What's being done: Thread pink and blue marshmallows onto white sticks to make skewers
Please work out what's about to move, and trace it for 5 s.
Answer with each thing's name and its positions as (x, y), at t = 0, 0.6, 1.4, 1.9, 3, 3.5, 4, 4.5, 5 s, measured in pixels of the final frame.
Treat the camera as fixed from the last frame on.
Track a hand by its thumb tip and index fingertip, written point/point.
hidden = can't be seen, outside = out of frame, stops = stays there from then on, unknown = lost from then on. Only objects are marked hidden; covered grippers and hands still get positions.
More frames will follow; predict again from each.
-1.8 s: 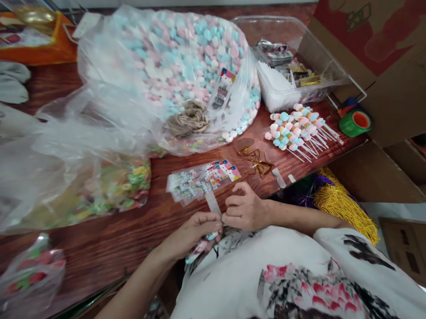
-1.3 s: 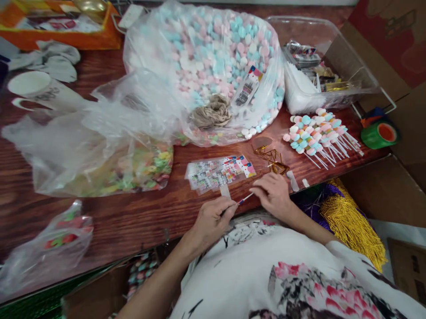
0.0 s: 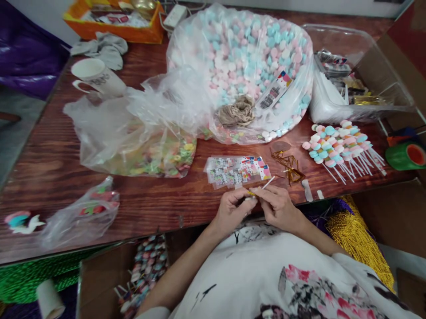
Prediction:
wrapped marshmallow skewer: (252, 198) (248, 202) (239, 229) (237, 235) (239, 172) (223, 211) hidden hidden hidden
gold twist tie: (251, 194) (251, 190) (253, 224) (254, 233) (234, 187) (211, 226) hidden hidden hidden
left hand: (256, 201)/(257, 203) (251, 194)/(250, 203) (253, 228)/(251, 229) (249, 239)/(248, 235) (240, 199)/(232, 161) (208, 235)/(211, 216) (189, 229)/(195, 217) (251, 177)/(254, 172) (248, 174)/(252, 169)
right hand: (264, 201)/(249, 191) (259, 199)/(257, 199) (262, 226)/(251, 229) (253, 230)/(251, 228) (248, 188)/(236, 190) (216, 231)/(227, 237) (231, 220)/(226, 226) (315, 177)/(308, 174) (340, 166)/(339, 163)

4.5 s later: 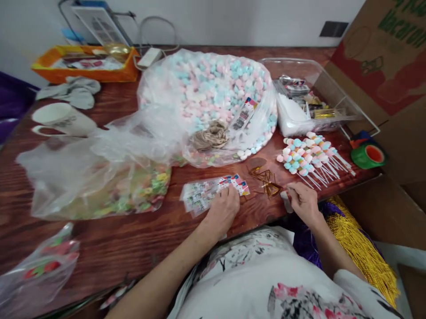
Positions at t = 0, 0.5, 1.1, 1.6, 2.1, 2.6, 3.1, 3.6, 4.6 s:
pink and blue marshmallow skewer: hidden hidden hidden (276, 153) (271, 153) (248, 174) (248, 177) (242, 182) (246, 189)
clear printed candy wrapper: (214, 195) (214, 195) (214, 195) (212, 191) (213, 192) (214, 194) (214, 195) (216, 196) (221, 201)
left hand: (229, 200)/(234, 194) (227, 197)/(231, 192) (222, 202)/(227, 201) (223, 197)/(222, 200) (216, 195)/(218, 197) (219, 198)/(220, 199) (219, 199)/(222, 200) (221, 201)/(223, 202) (221, 206)/(224, 207)
right hand: (290, 191)/(284, 189) (312, 176)/(312, 173) (305, 157)/(301, 154) (285, 137)/(285, 144) (288, 136)/(297, 125) (278, 158)/(285, 158) (277, 164)/(283, 164) (266, 169)/(272, 169) (273, 170)/(278, 169)

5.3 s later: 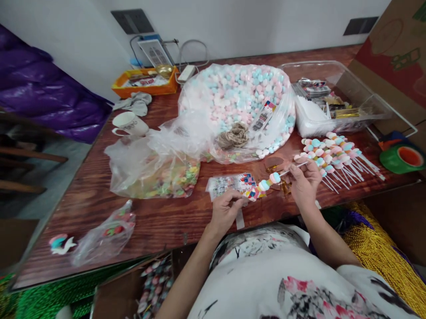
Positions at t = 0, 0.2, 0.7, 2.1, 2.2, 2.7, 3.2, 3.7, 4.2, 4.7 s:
pink and blue marshmallow skewer: (265, 184) (266, 184) (266, 184) (258, 202) (258, 202) (252, 197) (249, 203) (254, 198) (250, 204) (258, 209)
clear printed candy wrapper: (246, 195) (247, 194) (249, 194) (254, 212) (254, 212) (247, 206) (246, 208) (250, 203) (248, 209) (251, 215)
left hand: (245, 200)/(243, 203) (244, 199)/(245, 201) (245, 200)/(246, 202) (272, 223)/(258, 218) (272, 223)/(258, 219) (263, 209)/(258, 199) (265, 215)/(259, 201) (263, 212)/(259, 200) (264, 215)/(259, 202) (265, 230)/(258, 222)
right hand: (292, 165)/(297, 164) (293, 165)/(298, 163) (291, 167)/(296, 165) (271, 175)/(272, 168) (266, 176)/(267, 168) (269, 176)/(271, 171) (259, 180)/(262, 176) (268, 177)/(270, 170) (264, 182)/(265, 177) (277, 189)/(276, 181)

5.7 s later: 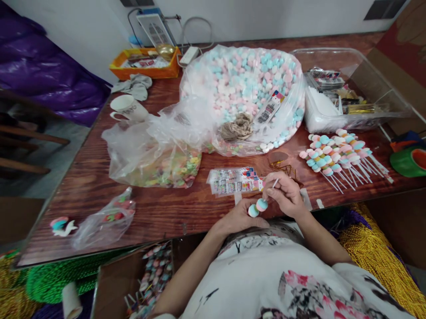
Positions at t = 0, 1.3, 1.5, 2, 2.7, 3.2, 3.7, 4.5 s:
pink and blue marshmallow skewer: (255, 210) (261, 197) (263, 198) (262, 194) (259, 197) (262, 197) (257, 202) (254, 207)
clear printed candy wrapper: (251, 214) (251, 203) (253, 203) (254, 201) (253, 203) (256, 202) (255, 204) (250, 211)
left hand: (270, 227)/(260, 218) (268, 216)/(259, 208) (269, 218)/(260, 209) (270, 210)/(268, 200) (267, 217)/(263, 207) (271, 213)/(266, 207) (270, 215)/(271, 198) (262, 218)/(262, 214)
right hand: (269, 192)/(266, 184) (285, 179)/(284, 177) (287, 181)/(285, 181) (273, 189)/(279, 159) (260, 199)/(256, 190) (282, 179)/(275, 175) (257, 196)/(257, 196) (262, 203)/(259, 200)

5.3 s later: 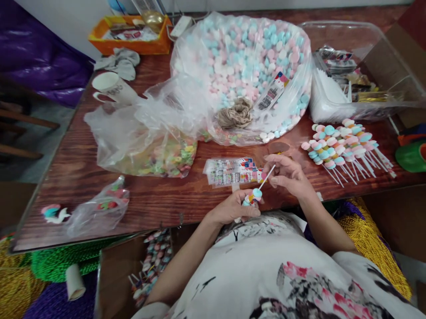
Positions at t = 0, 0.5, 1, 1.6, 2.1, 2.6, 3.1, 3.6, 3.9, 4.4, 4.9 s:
pink and blue marshmallow skewer: (252, 198) (253, 197) (249, 198) (246, 201) (244, 190) (239, 189) (236, 195) (240, 203) (244, 211) (233, 244) (222, 243)
clear printed candy wrapper: (248, 202) (250, 199) (249, 200) (246, 201) (246, 190) (239, 189) (236, 195) (240, 203) (244, 211) (233, 244) (222, 243)
left hand: (263, 215)/(261, 205) (268, 210)/(264, 199) (266, 209)/(263, 192) (256, 215)/(249, 213) (247, 197)/(251, 194) (240, 178)/(241, 185) (239, 182)/(240, 190) (248, 192)/(244, 199) (255, 203)/(249, 211) (252, 221)/(249, 226) (244, 230)/(238, 236)
right hand: (273, 180)/(267, 163) (260, 177)/(258, 173) (252, 182)/(257, 187) (268, 185)/(266, 191) (264, 180)/(263, 189) (253, 179)/(253, 173) (249, 183)/(242, 169) (252, 188)/(250, 188) (254, 193)/(255, 194) (254, 221)/(244, 215) (248, 219)/(245, 219)

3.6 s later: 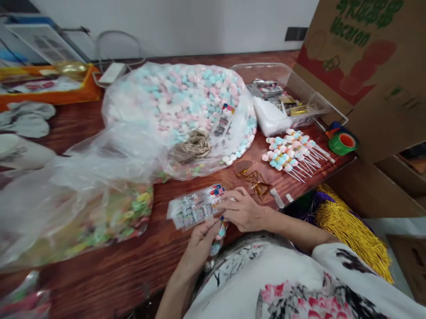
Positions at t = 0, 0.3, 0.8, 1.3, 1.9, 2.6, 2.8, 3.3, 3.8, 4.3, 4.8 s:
pink and blue marshmallow skewer: (218, 238) (224, 246) (219, 291) (207, 297) (213, 246) (229, 250) (230, 247) (216, 235) (217, 235) (212, 236) (216, 235)
clear printed candy wrapper: (218, 238) (224, 246) (219, 291) (207, 297) hidden hidden hidden hidden (217, 243) (212, 242) hidden
gold twist tie: hidden hidden hidden hidden hidden hidden hidden hidden (216, 229) (208, 229) (217, 230)
left hand: (223, 223)/(223, 232) (232, 232)/(230, 243) (233, 254)/(233, 261) (228, 268)/(224, 278) (215, 242)/(218, 251) (226, 252)/(228, 254) (227, 251)/(229, 255) (215, 236)/(221, 239) (217, 231)/(225, 233) (216, 236)/(221, 243) (216, 240)/(215, 259)
right hand: (227, 217)/(225, 218) (230, 222)/(231, 222) (236, 253)/(222, 251) (231, 252)/(228, 254) (224, 243)/(214, 239) (232, 244)/(235, 247) (233, 243)/(236, 245) (244, 213)/(245, 214) (227, 235)/(216, 239) (223, 233)/(213, 233) (225, 237)/(229, 233)

